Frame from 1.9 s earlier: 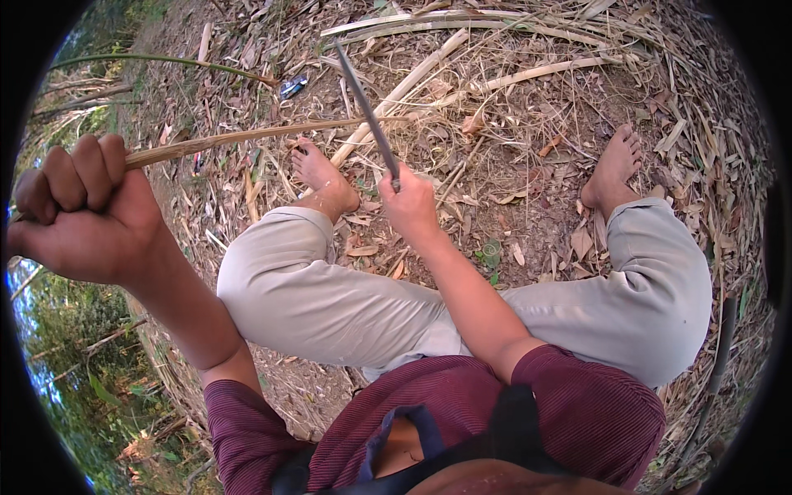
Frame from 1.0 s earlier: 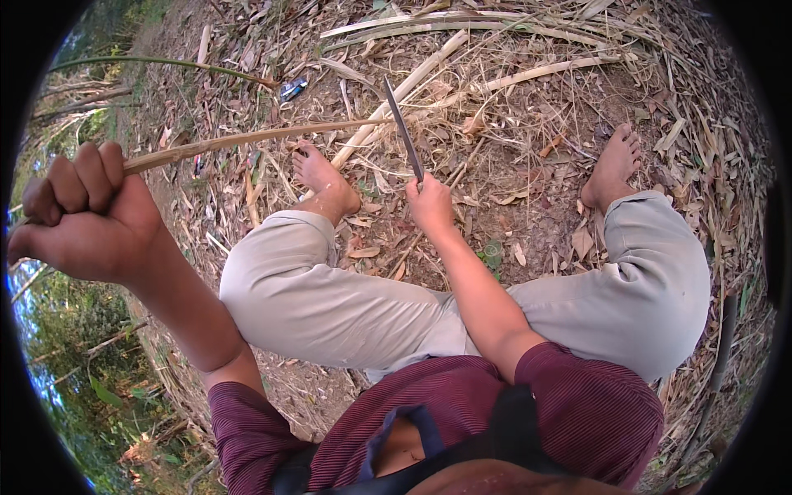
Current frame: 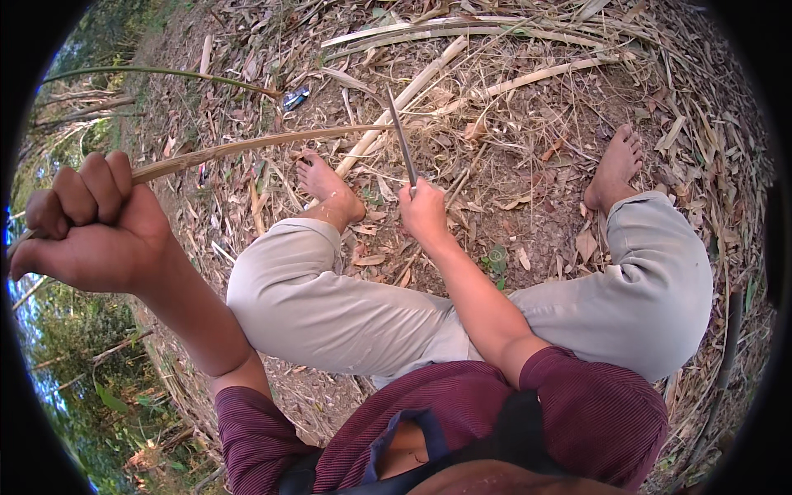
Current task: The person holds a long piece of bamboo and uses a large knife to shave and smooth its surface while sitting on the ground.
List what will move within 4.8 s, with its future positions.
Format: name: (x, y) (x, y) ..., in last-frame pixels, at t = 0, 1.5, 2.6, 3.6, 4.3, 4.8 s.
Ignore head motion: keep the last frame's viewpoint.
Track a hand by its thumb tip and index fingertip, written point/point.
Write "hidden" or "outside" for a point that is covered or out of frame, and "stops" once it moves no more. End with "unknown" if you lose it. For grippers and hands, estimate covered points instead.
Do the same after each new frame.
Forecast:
long thin bamboo strip: (208, 153) (206, 164) (212, 161) (267, 193) (456, 28) (391, 33)
large knife with wooden handle: (405, 153) (336, 151) (420, 165) (428, 153) stops
right hand: (407, 184)/(412, 186) (373, 191)/(377, 187) (416, 195)/(419, 196) (393, 188)/(401, 177) (464, 137)/(461, 146) (439, 139)/(432, 141)

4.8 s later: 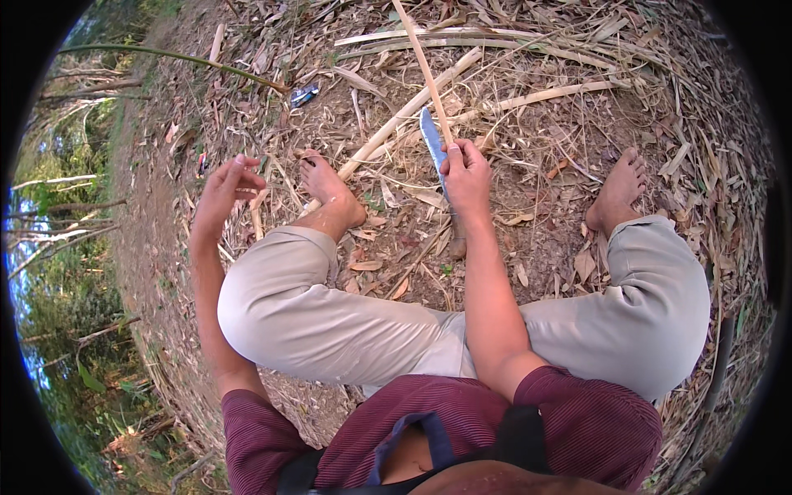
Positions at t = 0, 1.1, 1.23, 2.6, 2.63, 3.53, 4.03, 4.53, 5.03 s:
long thin bamboo strip: (412, 37) (305, 98) (230, 180) (305, 152) (303, 149) (317, 171) (252, 166) (329, 180) (346, 194)
large knife with wooden handle: (441, 163) (441, 163) (441, 163) (445, 168) (444, 166) (507, 114) (164, 120) (315, 264) (302, 64)
left hand: (240, 156)/(257, 162) (427, 214)/(440, 184) (352, 180)/(346, 146) (312, 152)/(290, 188) (310, 151)/(292, 184) (296, 161)/(327, 189) (246, 177)/(284, 198) (288, 201)/(331, 174) (338, 215)/(377, 253)
right hand: (449, 148)/(442, 150) (421, 175)/(416, 166) (399, 194)/(391, 183) (451, 192)/(461, 182) (451, 190)/(459, 182) (491, 117)/(493, 114) (263, 152)/(267, 126) (352, 290)/(392, 165) (358, 121)/(484, 44)

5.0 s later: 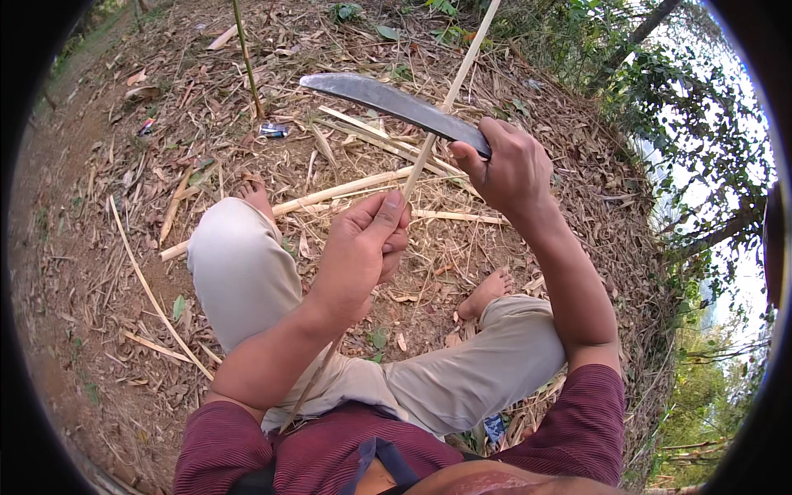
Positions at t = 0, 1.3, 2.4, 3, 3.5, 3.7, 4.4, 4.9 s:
long thin bamboo strip: (410, 186) (400, 214) (438, 213) (411, 214) (379, 199) (390, 199) (394, 209) (391, 199)
large knife with wooden handle: (433, 121) (539, 105) (548, 144) (552, 128) (409, 222) (404, 235) (432, 176) (460, 154)
left hand: (396, 195)/(401, 227) (393, 219)/(401, 241) (383, 253)/(397, 295) (387, 242)/(390, 276) (366, 235)/(380, 257) (375, 241)/(383, 266) (388, 224)/(392, 255) (381, 219)/(385, 252)
right hand: (428, 159)/(480, 159) (547, 113)/(535, 167) (511, 116)/(499, 124) (533, 120)/(502, 156) (382, 256)/(430, 223) (377, 276)/(426, 228) (432, 203)/(478, 173) (454, 175)/(500, 173)

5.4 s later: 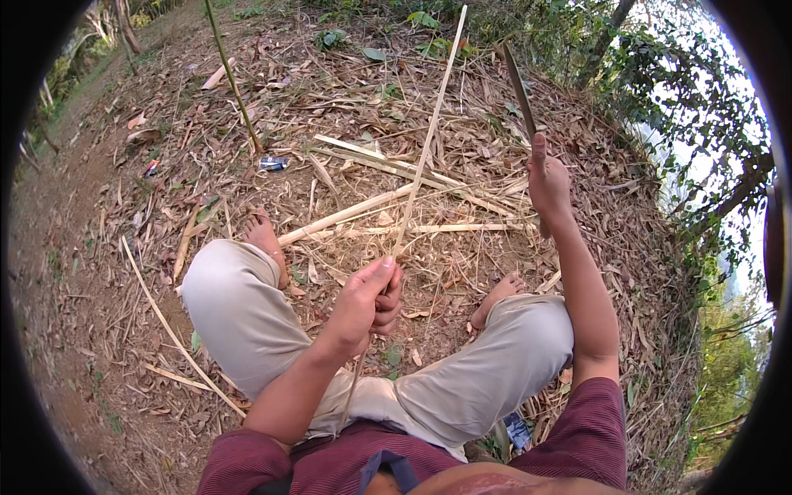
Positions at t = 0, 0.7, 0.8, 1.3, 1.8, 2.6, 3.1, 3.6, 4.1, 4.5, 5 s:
long thin bamboo strip: (403, 229) (413, 237) (423, 226) (414, 221) (399, 220) (414, 216) (416, 183) (439, 184) (407, 187) (424, 228) (397, 204)
large knife with wooden handle: (531, 130) (467, 171) (482, 157) (463, 151) (380, 274) (427, 123) (430, 224) (510, 130) (499, 175) (507, 166) (512, 132)
left hand: (388, 258)/(393, 285) (381, 254)/(421, 286) (382, 260)/(422, 298) (391, 268)/(409, 287) (389, 271)/(395, 280) (391, 283)/(396, 307) (381, 285)/(386, 310) (385, 300)/(388, 324) (323, 337)/(327, 355) (326, 382)/(326, 383) (397, 220)/(410, 232)
right hand: (540, 136)/(537, 182) (431, 187)/(431, 197) (445, 173)/(445, 183) (450, 172)/(453, 201) (385, 302)/(426, 250) (429, 183)/(468, 187) (430, 249)/(467, 208) (523, 140)/(525, 188) (501, 140)/(466, 171) (480, 152)/(485, 167) (503, 132)/(452, 155)

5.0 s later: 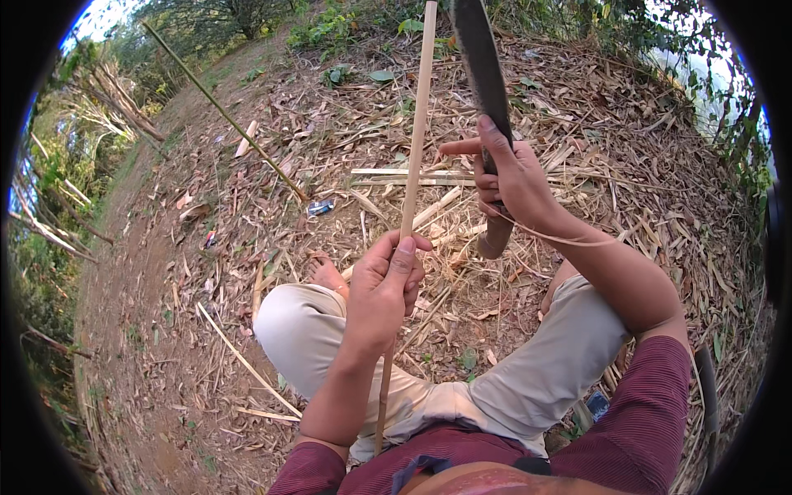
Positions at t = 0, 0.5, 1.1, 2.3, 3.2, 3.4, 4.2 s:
long thin bamboo strip: (407, 223) (343, 245) (383, 239) (427, 226) (438, 240) (415, 234) (410, 231)
large knife with wooden handle: (494, 118) (413, 375) (411, 198) (472, 136) (499, 100) (450, 128) (418, 226)
left hand: (409, 237)/(428, 244) (333, 208)/(350, 213) (381, 220)/(396, 238) (422, 237)/(430, 257) (410, 257)/(447, 281) (415, 257)/(435, 273) (414, 255)/(416, 248)
right hand: (481, 122)/(450, 160) (439, 371)/(425, 335) (429, 185)/(443, 175) (498, 115)/(504, 120) (454, 119)/(459, 142) (439, 162)/(466, 180) (419, 252)/(460, 197)

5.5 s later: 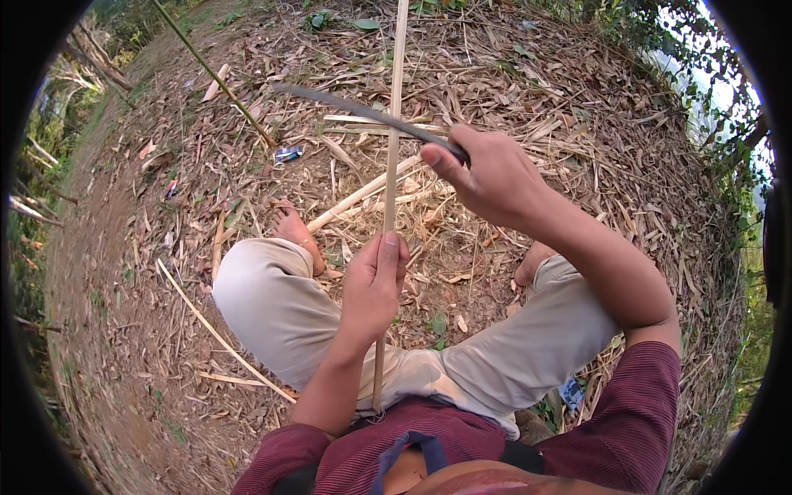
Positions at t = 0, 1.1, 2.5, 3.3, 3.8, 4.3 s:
long thin bamboo strip: (390, 204) (402, 188) (424, 231) (411, 198) (400, 193) (394, 196)
large knife with wooden handle: (415, 131) (396, 212) (490, 96) (407, 190) (421, 172) (446, 86)
left hand: (393, 234)/(408, 258) (403, 250)/(403, 258) (396, 331)/(399, 341) (423, 208)/(426, 202) (410, 206)/(410, 202) (389, 205)/(409, 235)
right hand: (422, 159)/(460, 163) (398, 237)/(448, 192) (455, 95)/(464, 125) (410, 223)/(463, 176) (430, 190)/(481, 136) (472, 104)/(494, 156)

